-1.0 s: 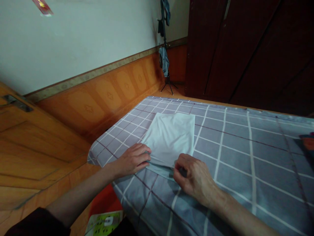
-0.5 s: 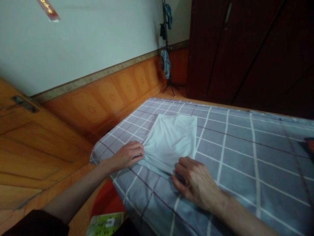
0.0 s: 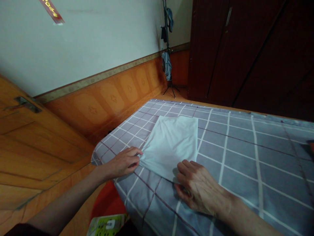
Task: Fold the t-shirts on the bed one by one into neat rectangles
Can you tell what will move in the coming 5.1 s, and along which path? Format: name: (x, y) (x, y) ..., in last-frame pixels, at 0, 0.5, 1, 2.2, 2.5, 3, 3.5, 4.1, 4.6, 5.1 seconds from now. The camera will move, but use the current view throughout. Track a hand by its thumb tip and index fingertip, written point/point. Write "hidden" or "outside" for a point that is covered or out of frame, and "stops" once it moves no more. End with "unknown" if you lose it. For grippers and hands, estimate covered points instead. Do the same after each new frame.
pale mint t-shirt: (172, 145) (171, 145) (172, 143) (172, 143) (172, 143) (172, 143) (170, 150) (187, 151) (220, 167) (226, 165)
left hand: (137, 163)/(137, 167) (148, 153)/(150, 154) (162, 164)/(164, 144) (173, 163)/(182, 158) (173, 164)/(182, 158) (170, 167)/(179, 150) (178, 120)/(180, 115) (205, 120)/(205, 118) (225, 128)/(223, 125) (217, 138)/(220, 127)
right hand: (179, 185)/(182, 189) (174, 179)/(178, 187) (170, 179)/(170, 158) (160, 128)/(160, 120) (160, 121)/(163, 113) (190, 135)/(192, 128) (187, 173)/(191, 168) (212, 192)/(207, 191) outside outside/(242, 221)

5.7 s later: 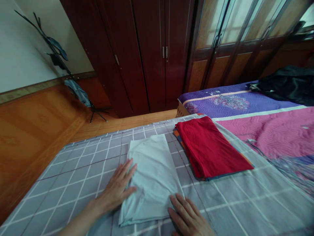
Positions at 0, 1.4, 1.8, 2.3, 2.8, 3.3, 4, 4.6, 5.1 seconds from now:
pale mint t-shirt: (151, 176) (151, 176) (151, 176) (151, 168) (153, 168) (194, 154) (208, 151) (204, 154) (204, 154)
left hand: (134, 186)/(137, 165) (139, 181)/(142, 172) (134, 142)/(136, 137) (149, 142)/(149, 141) (150, 141)/(150, 142) (175, 112)/(173, 112) (192, 129)/(193, 123) (200, 159)/(198, 144) (202, 161)/(197, 143)
right hand: (176, 224)/(168, 210) (156, 156)/(155, 145) (178, 186)/(175, 175) (173, 203)/(175, 202) (180, 193)/(176, 186) (255, 184)/(228, 180) (248, 169)/(242, 167) (202, 128)/(203, 121) (198, 125)/(199, 118)

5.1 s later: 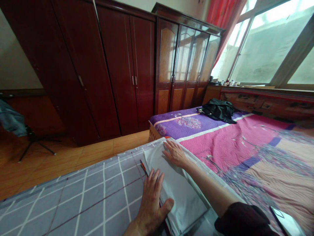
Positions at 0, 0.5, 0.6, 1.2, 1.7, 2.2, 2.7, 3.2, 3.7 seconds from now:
left hand: (171, 202)/(164, 176) (152, 160)/(147, 151) (152, 161)/(148, 150) (155, 163)/(153, 155) (155, 164)/(153, 155) (156, 166)/(154, 155) (180, 183)/(177, 163) (179, 195)/(172, 170) (181, 221)/(169, 184)
right hand: (164, 152)/(165, 143) (169, 161)/(171, 151) (167, 159)/(167, 149) (157, 152)/(158, 149) (174, 165)/(175, 154) (168, 182)/(168, 165) (183, 187)/(183, 172) (190, 183)/(192, 171) (162, 176)/(162, 162)

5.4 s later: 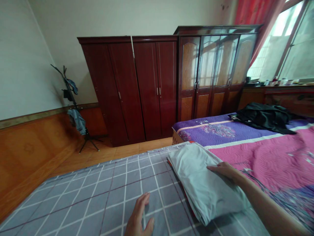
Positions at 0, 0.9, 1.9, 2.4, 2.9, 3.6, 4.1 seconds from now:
pale mint t-shirt: (203, 178) (209, 178) (189, 176) (97, 220) outside outside outside
red t-shirt: hidden hidden hidden hidden outside (58, 206) (51, 216)
left hand: (147, 219)/(149, 196) (148, 223)/(152, 197) (141, 198)/(142, 187) unknown
right hand: (208, 166)/(217, 173) (207, 164)/(209, 173) (184, 156)/(185, 153) (85, 190)/(90, 178) (53, 226)/(64, 212) (83, 201)/(84, 195) (84, 201)/(85, 195)

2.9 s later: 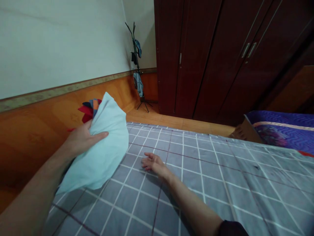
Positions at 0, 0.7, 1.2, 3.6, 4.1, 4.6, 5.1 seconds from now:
pale mint t-shirt: (102, 149) (147, 185) (145, 189) (149, 185) (151, 181) stops
red t-shirt: hidden (140, 189) (141, 187) (143, 188) (144, 185) stops
orange and blue patterned t-shirt: (95, 105) (141, 177) stops
navy t-shirt with pale print: (87, 105) (130, 177) (131, 179) (143, 159) (136, 171) stops
red t-shirt: (86, 114) (141, 146) (137, 150) (116, 170) (129, 164) stops
left hand: (109, 134)/(102, 126) (140, 144)/(139, 137) (137, 138)/(138, 137) (143, 129)/(141, 129) (159, 140)/(163, 140) (161, 141)/(165, 140) (162, 141)/(160, 141)
right hand: (142, 159)/(144, 152) (155, 152)/(155, 148) (156, 153)/(155, 148) (156, 154)/(155, 148) stops

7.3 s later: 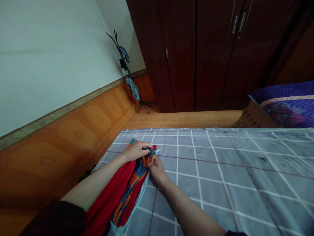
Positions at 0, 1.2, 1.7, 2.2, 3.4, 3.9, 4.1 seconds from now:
pale mint t-shirt: (141, 193) (140, 197) (138, 200) (141, 192) hidden (137, 181) hidden
red t-shirt: (133, 200) (132, 201) (127, 179) (134, 195) (134, 195) hidden hidden
orange and blue patterned t-shirt: (130, 189) (126, 174) (125, 186) (123, 199) (125, 195) hidden hidden
navy t-shirt with pale print: (123, 193) hidden hidden (106, 165) (109, 165) hidden hidden
red t-shirt: (109, 197) (92, 210) (86, 201) (81, 192) (85, 189) hidden hidden
left hand: (148, 151)/(154, 150) (108, 140)/(112, 143) unknown

